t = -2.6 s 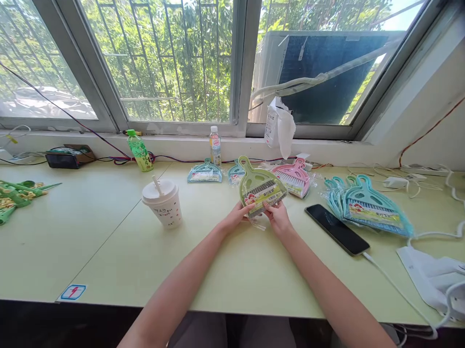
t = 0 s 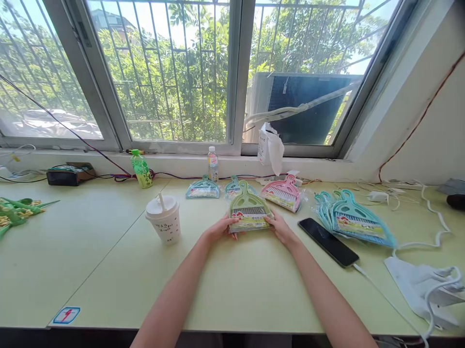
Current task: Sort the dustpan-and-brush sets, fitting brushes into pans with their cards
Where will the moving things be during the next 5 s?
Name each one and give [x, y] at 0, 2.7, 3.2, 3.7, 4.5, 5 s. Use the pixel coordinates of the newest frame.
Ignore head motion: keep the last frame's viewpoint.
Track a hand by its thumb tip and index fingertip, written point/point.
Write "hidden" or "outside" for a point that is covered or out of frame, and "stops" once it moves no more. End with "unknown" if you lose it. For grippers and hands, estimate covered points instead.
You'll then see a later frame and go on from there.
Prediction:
green packaged dustpan-and-brush set: [249, 211] [366, 229] stops
teal dustpan: [235, 189] [235, 189] [235, 189] [235, 189] [235, 203] [238, 217]
teal hand brush: hidden [238, 189] [238, 189] [238, 189] [235, 201] [238, 214]
colorful label card: hidden [239, 194] [239, 194] [239, 194] [237, 208] [239, 224]
clear plastic bag: hidden [239, 191] [239, 191] [239, 191] [236, 203] [238, 218]
left hand: [241, 218]/[242, 213] [234, 220]/[240, 220] [234, 219]/[240, 219] [231, 214]/[237, 214] [210, 204]/[214, 205] [223, 205]/[217, 203]

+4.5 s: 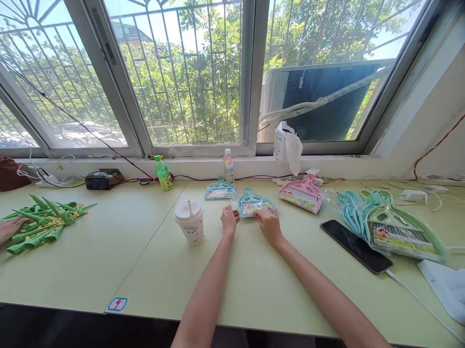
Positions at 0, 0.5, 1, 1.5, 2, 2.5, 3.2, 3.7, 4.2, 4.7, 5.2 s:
teal dustpan: [255, 205] [259, 219] [261, 207] [270, 211] [281, 210] [287, 208] [275, 214] [266, 218] [255, 214] [275, 224] [274, 233]
teal hand brush: [255, 204] [259, 216] [260, 204] [269, 207] [280, 208] [285, 206] [273, 212] [265, 216] [255, 214] [275, 224] [280, 234]
colorful label card: [256, 210] [261, 227] [268, 220] [277, 222] [290, 223] [297, 221] [289, 228] [284, 234] [312, 236] [348, 250] [348, 250]
clear plastic bag: [256, 206] [260, 221] [262, 211] [266, 215] [244, 209] [231, 196] [216, 197] stops
left hand: [229, 206]/[232, 206] [242, 207]/[235, 204] [240, 205]/[242, 202] [248, 210]/[251, 209] [226, 205]/[229, 203] [225, 201]/[228, 200] [227, 203]/[227, 198] [252, 210]/[252, 210] [240, 205]/[243, 204] [265, 218]/[264, 209] [271, 219]/[272, 211]
right hand: [257, 215]/[252, 216] [254, 238]/[251, 241] [270, 219]/[271, 220] [277, 218]/[285, 211] [287, 217]/[294, 211] [291, 216]/[299, 210] [282, 218]/[287, 213] [277, 224]/[278, 218] [306, 221]/[305, 205] [273, 221]/[272, 211] [277, 219]/[278, 220]

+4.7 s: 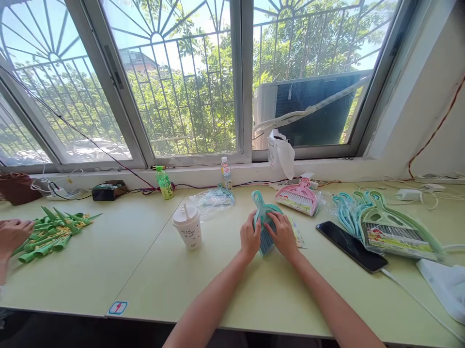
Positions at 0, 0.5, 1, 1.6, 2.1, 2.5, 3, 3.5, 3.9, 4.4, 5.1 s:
teal dustpan: [267, 224] [266, 233] [250, 223] [256, 228] [258, 230] [281, 249] [279, 253] [283, 251] [282, 249] [282, 248] [278, 238]
teal hand brush: [267, 224] [271, 234] [296, 228] [300, 239] [288, 230] [280, 248] [280, 253] [283, 250] [283, 248] [283, 247] [273, 235]
colorful label card: [298, 235] [298, 235] [298, 235] [298, 235] [298, 235] [298, 235] [298, 235] [298, 235] [298, 235] [298, 235] [289, 228]
left hand: [258, 219]/[258, 211] [263, 220]/[265, 212] [234, 211]/[237, 216] [241, 218]/[241, 220] [241, 221]/[243, 222] [259, 227]/[264, 229] [261, 232]/[267, 228] [260, 233]/[266, 230] [260, 233]/[266, 230] [261, 234]/[267, 235] [270, 230]/[270, 223]
right hand: [266, 223]/[266, 213] [270, 220]/[272, 221] [296, 213]/[299, 221] [290, 227]/[293, 227] [287, 215]/[290, 217] [272, 230]/[276, 230] [266, 235]/[270, 236] [268, 233]/[271, 235] [268, 234]/[271, 235] [267, 234]/[270, 236] [272, 219]/[274, 222]

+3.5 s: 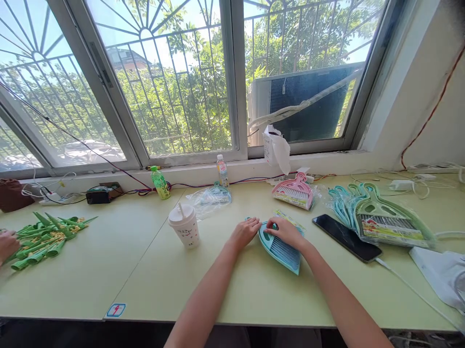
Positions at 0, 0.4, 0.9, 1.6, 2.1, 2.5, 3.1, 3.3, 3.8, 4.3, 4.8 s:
teal dustpan: [280, 246] [279, 244] [279, 243] [274, 233] [246, 207] [244, 208] stops
teal hand brush: [280, 245] [280, 243] [280, 242] [270, 231] [246, 206] [244, 207] stops
colorful label card: [291, 221] [291, 221] [291, 221] [283, 220] [280, 220] [277, 223] [284, 232] [288, 235] [283, 236] [292, 245] [283, 240]
left hand: [257, 229]/[263, 226] [258, 229]/[263, 226] [258, 230]/[264, 230] [266, 226]/[267, 219] [234, 211]/[237, 211] [236, 211]/[235, 209] [235, 211]/[234, 208] [235, 211]/[234, 208] [235, 211]/[234, 208] stops
right hand: [265, 229]/[268, 230] [265, 230]/[268, 231] [264, 230]/[267, 231] [269, 215]/[270, 218] [277, 218]/[275, 213] [275, 226]/[269, 214] [274, 228]/[269, 220] [280, 232]/[273, 217] [274, 234]/[272, 218] [278, 238]/[275, 229] [274, 233]/[272, 223]

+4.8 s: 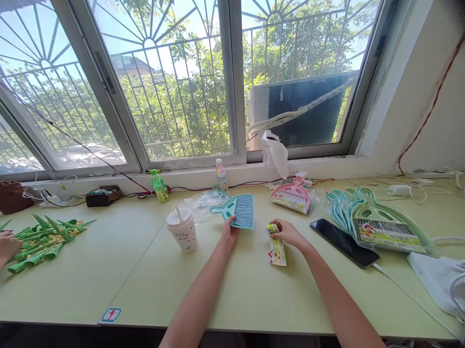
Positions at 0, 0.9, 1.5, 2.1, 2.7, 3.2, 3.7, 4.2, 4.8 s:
teal dustpan: [238, 211] [262, 224] [255, 218] [255, 219] [257, 220] [258, 221] [258, 220] [260, 218] [262, 218]
teal hand brush: [238, 210] [260, 221] [252, 217] [253, 217] [255, 218] [256, 219] [256, 218] [258, 216] [260, 216]
colorful label card: [276, 245] [271, 229] [260, 221] [260, 221] [263, 222] [264, 222] [264, 222] [266, 219] [268, 219]
clear plastic bag: [203, 205] [203, 205] [203, 205] [203, 205] [203, 205] [203, 205] [203, 205] [203, 205] [212, 210]
left hand: [236, 215]/[234, 212] [266, 239]/[259, 222] [257, 231]/[254, 219] [256, 230]/[252, 219] [258, 231]/[252, 216] [258, 232]/[246, 213] [258, 232]/[247, 214] [247, 216]/[242, 212] [223, 222]/[223, 212]
right hand: [271, 237]/[270, 228] [271, 220]/[276, 217] [262, 223]/[265, 218] [263, 224]/[264, 219] [263, 225]/[265, 221] [265, 226]/[266, 221] [265, 227]/[266, 222] [267, 224]/[269, 218] [269, 224]/[271, 218]

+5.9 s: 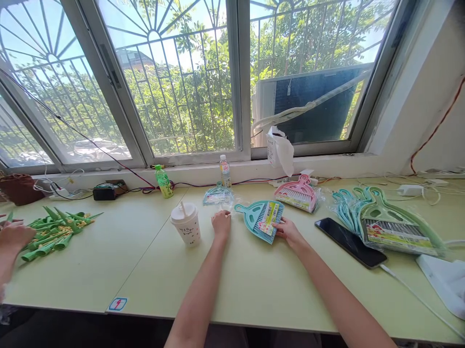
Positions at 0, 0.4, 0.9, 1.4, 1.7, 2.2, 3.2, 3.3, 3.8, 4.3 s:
teal dustpan: [262, 218] [265, 217] [261, 217] [264, 212] [264, 209] [264, 210] [264, 211] [262, 211] [265, 207] [259, 220]
teal hand brush: [260, 217] [263, 216] [259, 215] [262, 210] [262, 208] [262, 208] [263, 208] [261, 208] [264, 204] [256, 218]
clear plastic bag: [220, 204] [223, 203] [230, 199] [247, 197] [250, 196] [253, 199] [259, 205] [258, 207] [264, 204] [258, 222]
left hand: [229, 216]/[230, 214] [225, 211]/[227, 211] [233, 209]/[235, 209] [244, 210]/[242, 203] [232, 204]/[221, 202] [256, 217]/[257, 212] [254, 214]/[255, 212] [252, 214]/[251, 212] [259, 215]/[258, 211] [233, 206]/[236, 204]

